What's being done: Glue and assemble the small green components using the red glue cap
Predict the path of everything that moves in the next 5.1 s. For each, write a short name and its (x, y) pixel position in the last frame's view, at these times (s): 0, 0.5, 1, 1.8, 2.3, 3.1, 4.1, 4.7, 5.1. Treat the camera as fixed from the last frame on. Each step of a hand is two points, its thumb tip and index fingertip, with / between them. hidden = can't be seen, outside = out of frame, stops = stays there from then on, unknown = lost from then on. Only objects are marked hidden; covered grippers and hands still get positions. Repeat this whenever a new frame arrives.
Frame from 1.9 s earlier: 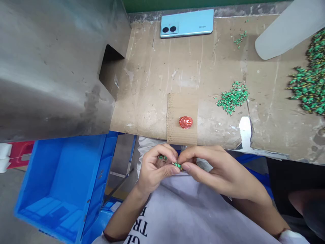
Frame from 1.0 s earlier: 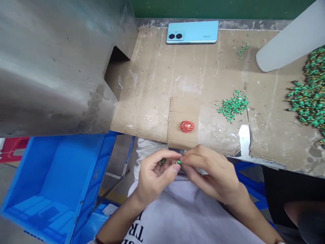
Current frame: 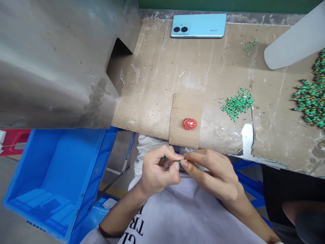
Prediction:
green and gold component: (179, 161) (180, 162) (185, 161) (186, 163) hidden hidden hidden hidden hidden
small bunch of green and gold components: (164, 159) (165, 160) (162, 156) (164, 159) (155, 143) (172, 160) (173, 159) (163, 152) (167, 153)
tiny green pin piece: hidden hidden hidden hidden hidden hidden (196, 155) (200, 123) (199, 123)
left hand: (170, 163)/(171, 164) (171, 163)/(169, 166) (180, 167)/(163, 156) (181, 161)/(166, 157) (155, 141)/(150, 134) (180, 153)/(185, 158) (181, 155)/(183, 160) (171, 148)/(173, 153) (174, 153)/(176, 156)
right hand: (178, 165)/(170, 170) (176, 163)/(170, 170) (176, 161)/(173, 161) (181, 163)/(177, 163) (274, 119)/(280, 118) (213, 138)/(213, 142) (188, 154)/(186, 159) (191, 125)/(188, 128) (189, 125)/(186, 128)

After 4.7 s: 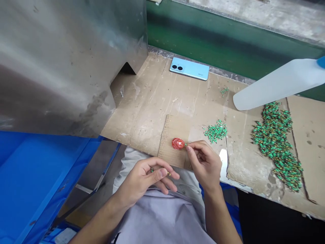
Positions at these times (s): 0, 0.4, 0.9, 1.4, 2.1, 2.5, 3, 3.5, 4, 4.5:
green and gold component: (168, 174) (171, 176) (165, 167) (147, 155) (162, 171) (164, 171) (165, 169) (165, 171) (169, 175) (171, 182)
small bunch of green and gold components: (152, 170) (155, 171) (150, 167) (134, 159) (145, 168) (148, 168) (150, 166) hidden hidden hidden
tiny green pin piece: (185, 145) (185, 146) (187, 145) (182, 154) (174, 169) (176, 170) (169, 168) (168, 170) hidden hidden
left hand: (160, 167)/(160, 172) (162, 172)/(163, 175) (158, 167)/(154, 166) (140, 154)/(137, 150) (155, 171)/(153, 166) (154, 171)/(155, 166) (154, 171)/(154, 166) (153, 170)/(155, 166) (159, 173)/(158, 169) (159, 179)/(161, 177)
right hand: (178, 146)/(175, 149) (176, 146)/(174, 149) (179, 148)/(177, 150) (159, 157)/(156, 162) (165, 171)/(164, 176) (167, 169)/(168, 175) (161, 167)/(160, 170) (160, 168)/(158, 172) (162, 169)/(160, 174) (161, 174)/(160, 179)

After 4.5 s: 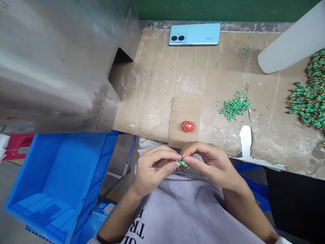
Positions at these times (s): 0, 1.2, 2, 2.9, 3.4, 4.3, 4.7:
left hand: (171, 162)/(173, 160) (176, 167)/(174, 166) (179, 170)/(178, 165) (170, 163)/(175, 166) (173, 165)/(176, 160) (179, 165)/(156, 172) (151, 143)/(143, 141)
right hand: (172, 157)/(172, 162) (184, 165)/(177, 166) (179, 166)/(176, 170) (179, 166)/(175, 174) (181, 168)/(176, 171) (178, 171)/(175, 173) (288, 118)/(300, 115)

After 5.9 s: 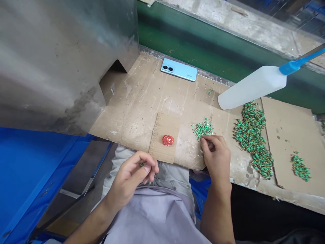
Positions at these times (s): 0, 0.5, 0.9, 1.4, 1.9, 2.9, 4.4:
small bunch of green and gold components: (142, 165) hidden hidden hidden hidden (137, 155) (142, 154)
tiny green pin piece: hidden (188, 159) (163, 170) hidden hidden (173, 141) hidden
left hand: (141, 163)/(142, 169) (156, 169)/(162, 173) (149, 167)/(147, 181) (148, 167)/(142, 180) (147, 166)/(139, 178) (130, 156)/(135, 146) (132, 156)/(134, 150)
right hand: (192, 138)/(190, 140) (181, 156)/(178, 159) (155, 171)/(151, 171) (152, 172)/(147, 175) (152, 169)/(147, 172) (165, 142)/(164, 145) (152, 154)/(149, 159)

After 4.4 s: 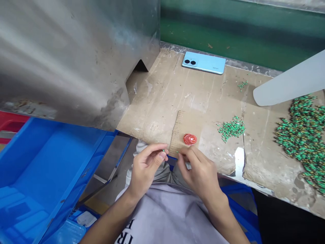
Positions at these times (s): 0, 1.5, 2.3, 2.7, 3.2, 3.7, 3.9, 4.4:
small bunch of green and gold components: (164, 151) (180, 170) (183, 175) (183, 177) stops
left hand: (154, 152)/(156, 147) (171, 170)/(169, 167) (175, 175)/(173, 173) stops
right hand: (173, 152)/(170, 157) (178, 167)/(177, 173) (174, 170)/(175, 176) (170, 175)/(175, 177) (170, 175)/(173, 178) (175, 174)/(174, 179) (177, 176)/(174, 180) (171, 182)/(170, 179)

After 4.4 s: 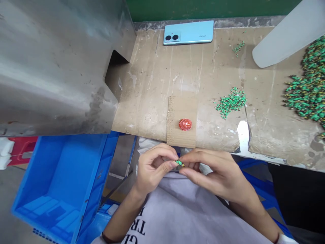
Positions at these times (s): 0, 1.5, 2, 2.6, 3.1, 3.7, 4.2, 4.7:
left hand: (169, 163)/(169, 162) (172, 167)/(170, 163) (171, 168)/(172, 166) (171, 168)/(169, 168) (166, 164)/(167, 166) (166, 164)/(162, 169) (168, 162)/(164, 165) (178, 175)/(157, 169)
right hand: (168, 169)/(167, 166) (171, 166)/(171, 168) (170, 167)/(172, 169) (170, 167)/(173, 172) (170, 166)/(168, 170) (171, 166)/(165, 169) (171, 165)/(165, 167) (172, 168)/(169, 169)

